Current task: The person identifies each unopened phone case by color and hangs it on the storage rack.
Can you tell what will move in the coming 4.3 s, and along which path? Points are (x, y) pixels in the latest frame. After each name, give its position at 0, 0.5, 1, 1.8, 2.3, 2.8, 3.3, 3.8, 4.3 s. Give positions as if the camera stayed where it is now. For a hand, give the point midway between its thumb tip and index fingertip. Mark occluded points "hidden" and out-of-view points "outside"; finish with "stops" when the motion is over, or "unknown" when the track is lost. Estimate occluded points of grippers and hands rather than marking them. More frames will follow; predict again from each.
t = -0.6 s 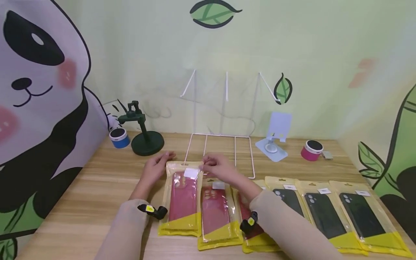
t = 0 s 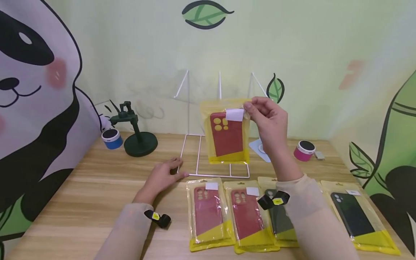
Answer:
red phone case in yellow pouch: (227, 133) (225, 131) (219, 114) (217, 107) (222, 104) stops
red phone case in yellow pouch: (209, 214) (209, 214) (209, 214) (209, 214) (209, 214) (209, 213) (206, 221) (207, 224) (209, 199)
right hand: (241, 107) (238, 105) (233, 95) (235, 92) (229, 133) (208, 179) (208, 188) (210, 190) (215, 165)

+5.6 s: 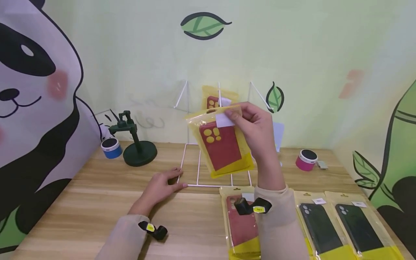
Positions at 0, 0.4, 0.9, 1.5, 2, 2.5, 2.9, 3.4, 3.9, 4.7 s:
red phone case in yellow pouch: (220, 143) (225, 137) (225, 134) (219, 121) stops
red phone case in yellow pouch: (243, 222) (243, 222) (243, 222) (243, 222) (243, 222) (243, 222) (243, 222) (243, 227) (242, 228) (234, 160)
right hand: (223, 112) (229, 110) (229, 112) (231, 108) (233, 107) (231, 116) (235, 178) (242, 191) (243, 193) (238, 132)

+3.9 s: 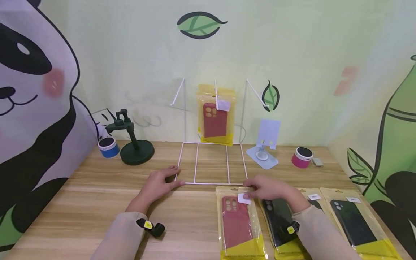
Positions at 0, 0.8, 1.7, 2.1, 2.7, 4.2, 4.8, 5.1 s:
red phone case in yellow pouch: (239, 223) (230, 156) (223, 136) (221, 135) (217, 124) stops
black phone case in yellow pouch: (278, 220) (278, 220) (278, 220) (278, 220) (278, 220) (283, 221) (276, 199) (275, 179)
right hand: (240, 190) (234, 129) (228, 109) (226, 112) (226, 110) (274, 188) (271, 164) (278, 154)

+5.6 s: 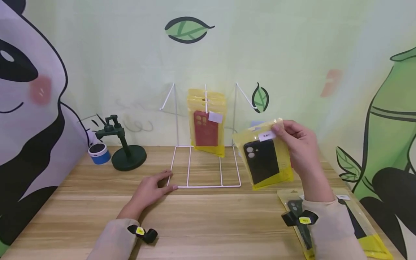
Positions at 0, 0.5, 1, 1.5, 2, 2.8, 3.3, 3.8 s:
black phone case in yellow pouch: (263, 156) (254, 137) (251, 133) (242, 117) (239, 115) (239, 116) (235, 116) (235, 116)
black phone case in yellow pouch: (302, 223) (302, 223) (302, 223) (302, 223) (302, 223) (302, 223) (302, 223) (309, 227)
right hand: (266, 127) (262, 109) (259, 107) (251, 101) (249, 100) (250, 101) (270, 111) (283, 185)

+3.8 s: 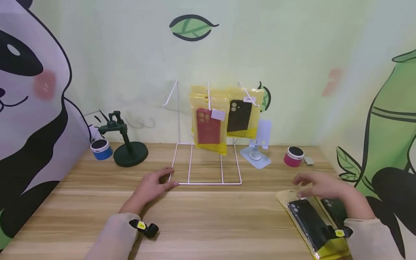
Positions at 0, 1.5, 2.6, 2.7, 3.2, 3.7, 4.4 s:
black phone case in yellow pouch: (311, 223) (281, 193) (257, 134) (258, 135) (247, 124) stops
right hand: (284, 183) (275, 157) (266, 106) (265, 107) (257, 107) (256, 107) (262, 107)

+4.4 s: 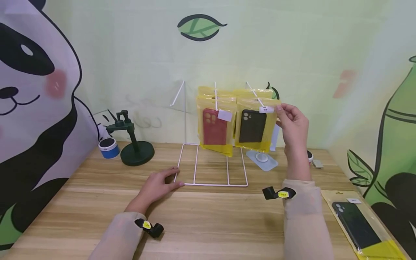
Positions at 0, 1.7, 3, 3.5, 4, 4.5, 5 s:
black phone case in yellow pouch: (358, 226) hidden (295, 146) (281, 128) (284, 137) (277, 138) (265, 133)

